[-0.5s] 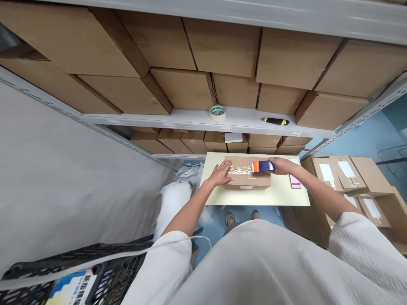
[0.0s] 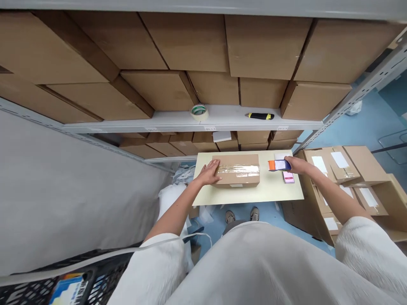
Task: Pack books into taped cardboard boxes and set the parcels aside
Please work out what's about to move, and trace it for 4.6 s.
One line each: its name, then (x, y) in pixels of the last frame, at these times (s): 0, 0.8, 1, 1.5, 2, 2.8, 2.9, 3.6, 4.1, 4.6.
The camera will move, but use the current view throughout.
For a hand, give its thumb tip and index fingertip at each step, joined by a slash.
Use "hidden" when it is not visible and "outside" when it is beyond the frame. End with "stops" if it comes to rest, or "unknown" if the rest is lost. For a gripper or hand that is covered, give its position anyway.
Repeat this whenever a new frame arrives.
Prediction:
orange and blue tape dispenser: (279, 165) (267, 166) (265, 168) (277, 160) (239, 130) (227, 115) stops
left hand: (220, 178)/(220, 160) (222, 179)/(221, 160) (222, 179)/(221, 160) (222, 179)/(222, 160) (222, 179)/(222, 160) (222, 181)/(222, 162) (223, 180)/(224, 162) (270, 167)/(276, 160) (275, 167)/(278, 161) (274, 169)/(276, 164)
right hand: (287, 170)/(286, 165) (274, 171)/(271, 163) (275, 174)/(270, 165) (279, 158)/(280, 162) (245, 135)/(243, 129) (237, 127)/(235, 113) (245, 135)/(243, 123) (290, 158)/(288, 157) (280, 156)/(279, 156) (278, 159)/(279, 157)

